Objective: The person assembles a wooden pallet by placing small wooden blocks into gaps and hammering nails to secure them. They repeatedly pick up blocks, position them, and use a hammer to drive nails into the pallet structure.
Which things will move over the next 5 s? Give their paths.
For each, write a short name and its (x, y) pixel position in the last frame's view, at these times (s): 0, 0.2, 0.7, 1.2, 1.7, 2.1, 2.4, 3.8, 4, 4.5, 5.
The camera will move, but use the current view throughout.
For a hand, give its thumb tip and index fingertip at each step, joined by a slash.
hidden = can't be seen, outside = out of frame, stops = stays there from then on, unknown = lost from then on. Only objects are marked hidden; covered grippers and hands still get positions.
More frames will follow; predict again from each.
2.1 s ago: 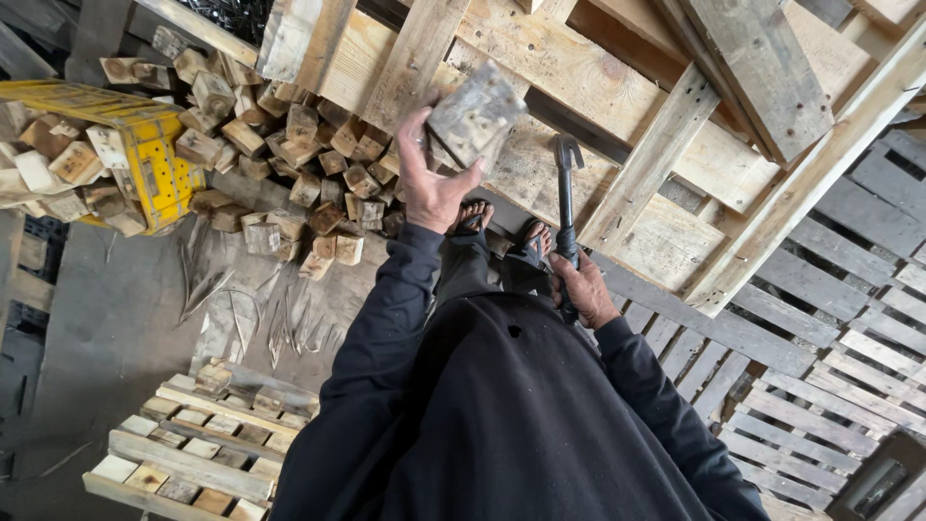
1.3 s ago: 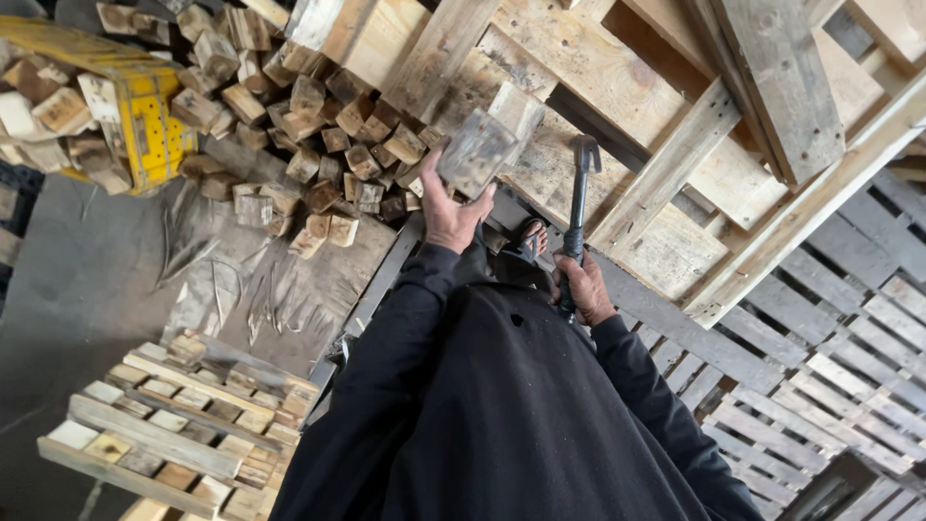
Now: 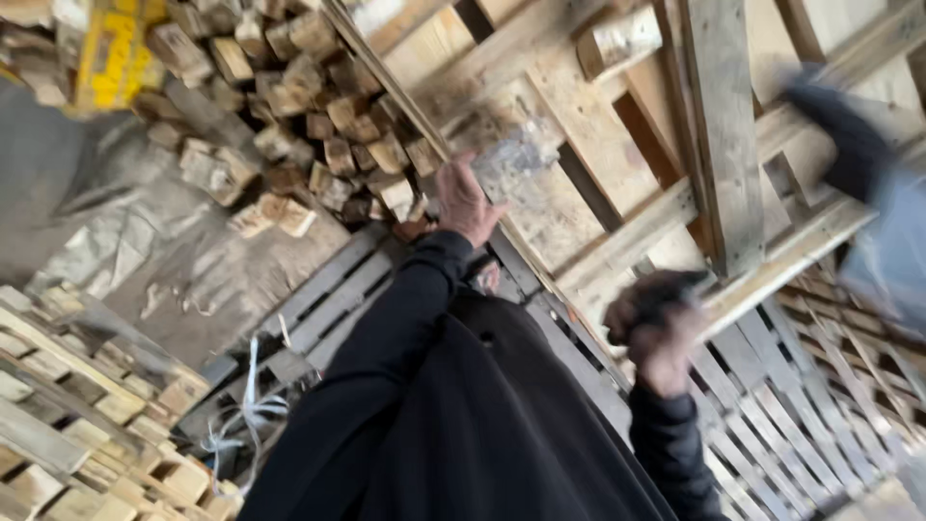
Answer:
black-handled claw hammer: (767, 232) (739, 359) (703, 332) (589, 260) (560, 289) (561, 288) (575, 280) (744, 334) (608, 268) (565, 248) (577, 248)
gray weathered wooden block: (514, 156) (511, 162) (513, 160) (504, 163) (506, 176) (519, 173) (510, 159) (501, 171) (506, 171) (506, 172) (477, 134)
left hand: (514, 206)/(478, 153) (512, 201)/(475, 153) (510, 200)/(475, 153) (476, 205)/(500, 143) (479, 224)/(515, 131) (511, 209)/(506, 129) (507, 196)/(491, 127) (486, 209)/(480, 150) (489, 207)/(481, 148) (491, 207)/(485, 149) (472, 152)/(443, 121)
right hand: (678, 318)/(632, 297) (628, 328)/(607, 304) (615, 313)/(599, 305) (582, 303)/(568, 316) (548, 320)/(538, 336) (547, 318)/(536, 336) (562, 318)/(552, 332) (648, 351)/(623, 326) (581, 297)/(565, 305) (569, 295)/(556, 302) (570, 290)/(546, 303)

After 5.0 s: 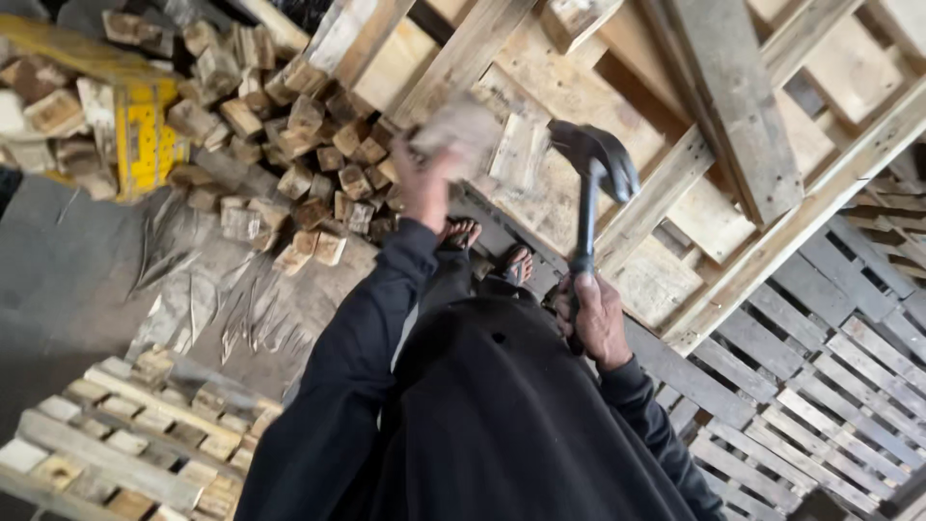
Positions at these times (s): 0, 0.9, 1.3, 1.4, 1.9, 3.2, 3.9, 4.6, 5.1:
black-handled claw hammer: (586, 224) (575, 241) (805, 314) (816, 349) (840, 332) (612, 222) (909, 320) (582, 208) (582, 204)
gray weathered wooden block: (457, 133) (483, 145) (509, 147) (510, 144) (512, 141) (515, 130) (529, 132) stops
left hand: (455, 153)/(422, 128) (483, 171)/(430, 120) (505, 183)/(475, 128) (505, 185)/(475, 129) (507, 183)/(475, 131) (518, 168)/(477, 108) (524, 174)/(479, 112) (528, 171)/(487, 110) (526, 177)/(491, 119)
right hand: (586, 270)/(567, 287) (570, 285)/(555, 305) (681, 339)/(642, 305) (670, 310)/(640, 278) (692, 323)/(659, 283) (626, 276)/(614, 293) (767, 346)/(720, 294) (597, 247)/(594, 262) (602, 263)/(593, 276)

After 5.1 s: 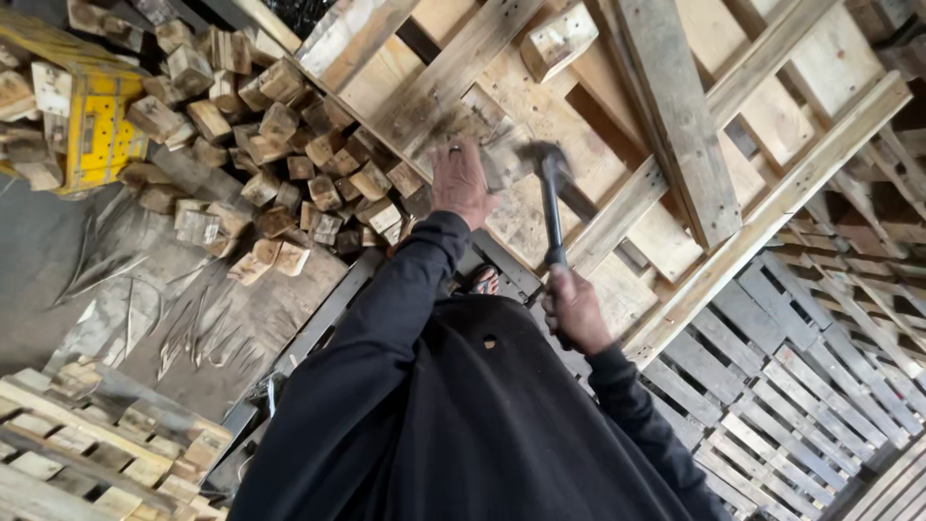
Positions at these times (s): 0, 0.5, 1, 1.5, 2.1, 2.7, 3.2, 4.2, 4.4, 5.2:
black-handled claw hammer: (553, 220) (561, 254) (556, 280) (547, 283) (533, 283) (533, 280) (542, 302) (549, 289) (571, 284) (578, 263)
gray weathered wooden block: (503, 159) (476, 131) (455, 139) (502, 189) (506, 181) (465, 182) (450, 173) hidden hidden hidden
beige wooden block: hidden (550, 194) (550, 194) (550, 194) (550, 194) (550, 194) (547, 198) (473, 182) stops
left hand: (500, 195)/(470, 139) (482, 164)/(425, 124) (473, 191)/(411, 122) (483, 166)/(474, 150) (524, 233)/(532, 143) (471, 220)/(440, 159) (531, 223)/(570, 148) (464, 211)/(454, 134) (466, 212)/(454, 155) (466, 210)/(456, 156)
right hand: (570, 275)/(560, 289) (558, 294)/(543, 307) (550, 306)/(535, 327) (538, 308)/(525, 328) (524, 309)/(510, 325) (522, 307)/(509, 325) (520, 331)/(511, 345) (534, 320)/(531, 329) (543, 316)/(534, 307) (559, 286)/(551, 298)

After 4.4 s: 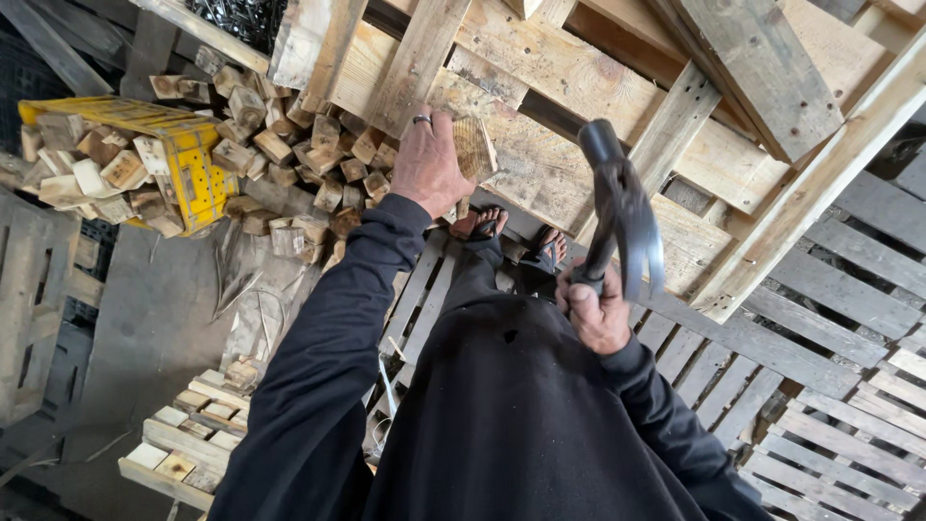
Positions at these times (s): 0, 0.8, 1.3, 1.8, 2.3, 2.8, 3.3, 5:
black-handled claw hammer: (603, 239) (600, 214) (568, 222) (568, 216) (582, 221) (526, 205) (538, 184) (535, 211)
beige wooden block: (470, 149) (468, 147) (465, 146) (467, 144) (461, 161) (462, 158) (470, 152) (494, 122)
left hand: (477, 181)/(446, 123) (474, 179)/(448, 125) (474, 183)/(443, 121) (474, 178)/(446, 106) (485, 193)/(434, 149) (488, 188)/(437, 147) (490, 184)/(442, 146) (510, 155)/(456, 119)
right hand: (573, 281)/(567, 270) (581, 245)/(579, 260) (563, 263)/(556, 276) (562, 251)/(563, 262) (582, 256)/(582, 276) (557, 234)/(570, 246) (558, 221)/(566, 239) (568, 259)/(576, 255)

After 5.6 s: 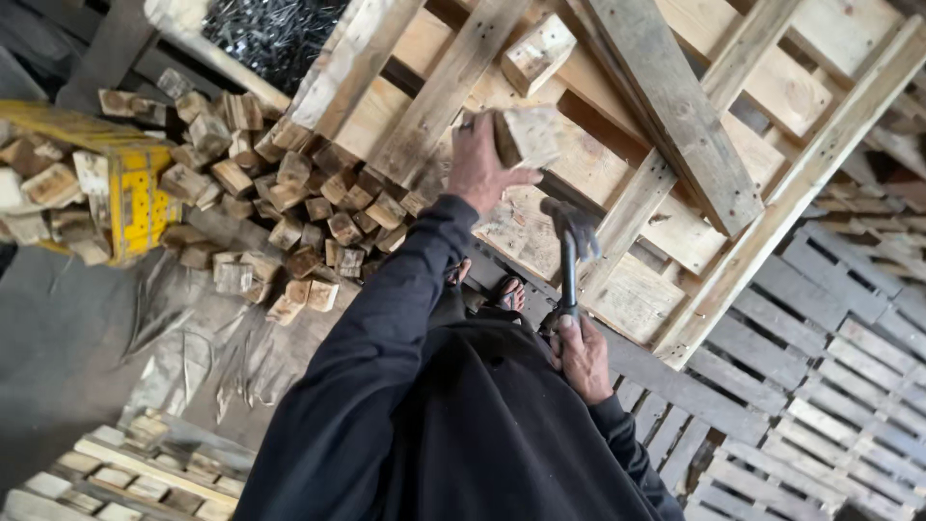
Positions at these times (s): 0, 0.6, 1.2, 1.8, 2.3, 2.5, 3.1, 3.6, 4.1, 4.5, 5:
black-handled claw hammer: (569, 275) (580, 313) (621, 211) (629, 228) stops
gray weathered wooden block: hidden (482, 203) (482, 203) (482, 203) (473, 221) (466, 220) (457, 213) (441, 202) (434, 194) (428, 192) (442, 201)
beige wooden block: (527, 136) (556, 153) stops
pale wooden block with brown end: (537, 54) (524, 45) (510, 173) (537, 276) (540, 263) (543, 258) (537, 272) (511, 248) (484, 228) (530, 260) (480, 226)
left hand: (541, 183)/(501, 121) (517, 56)/(505, 47) (462, 170)/(514, 196) (495, 298)/(518, 254) (440, 244)/(472, 189) (424, 216)/(475, 187) (425, 193)/(465, 179) (416, 216)/(453, 174) (425, 216)/(428, 124) (417, 223)/(422, 148) (433, 227)/(454, 177)
right hand: (566, 316)/(557, 327) (569, 351)/(560, 370) (623, 255)/(643, 252) (534, 309)/(560, 260) (528, 293)/(568, 267) (542, 289)/(578, 264) (542, 297)/(570, 276) (505, 277)/(539, 257) (489, 256)/(517, 229) (524, 287)/(556, 266) (481, 257)/(515, 224)

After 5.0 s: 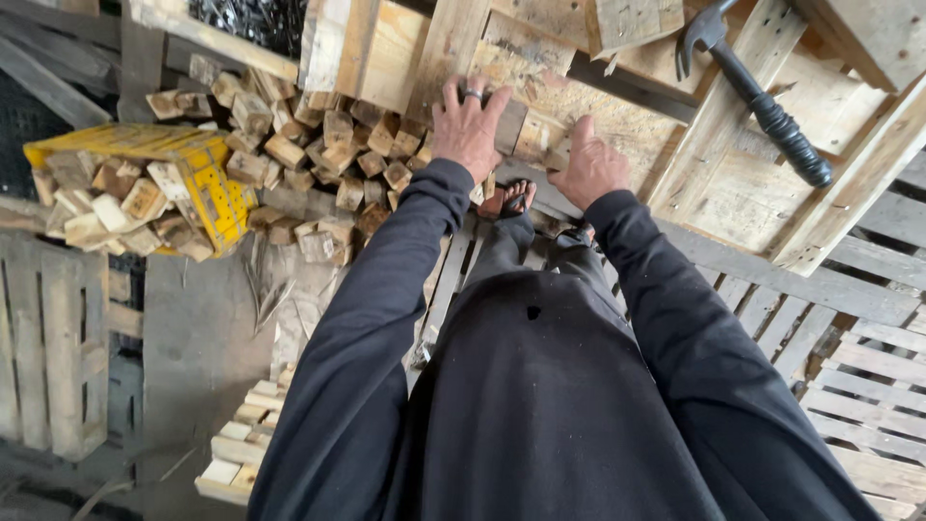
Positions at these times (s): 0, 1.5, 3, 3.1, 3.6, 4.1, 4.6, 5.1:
gray weathered wooden block: (496, 123) (476, 122) stops
beige wooden block: (635, 22) (672, 123) (608, 181) (608, 167) (532, 216) (533, 218) (602, 171) (617, 175)
pale wooden block with brown end: (547, 142) hidden (740, 230) (747, 230) (778, 238) stops
left hand: (492, 156)/(505, 90) (635, 111)/(643, 111) (591, 203)/(623, 157) (589, 185)/(603, 138) (494, 210)/(523, 192) (493, 207)/(533, 204) (594, 167)/(589, 150) (574, 210)/(561, 167)
right hand: (552, 178)/(589, 128) (735, 177)/(749, 135) (757, 259)/(776, 211) (758, 257)/(779, 207) (608, 280)/(609, 236) (594, 199)/(591, 142) (658, 250)/(661, 232) (615, 219)/(649, 159)

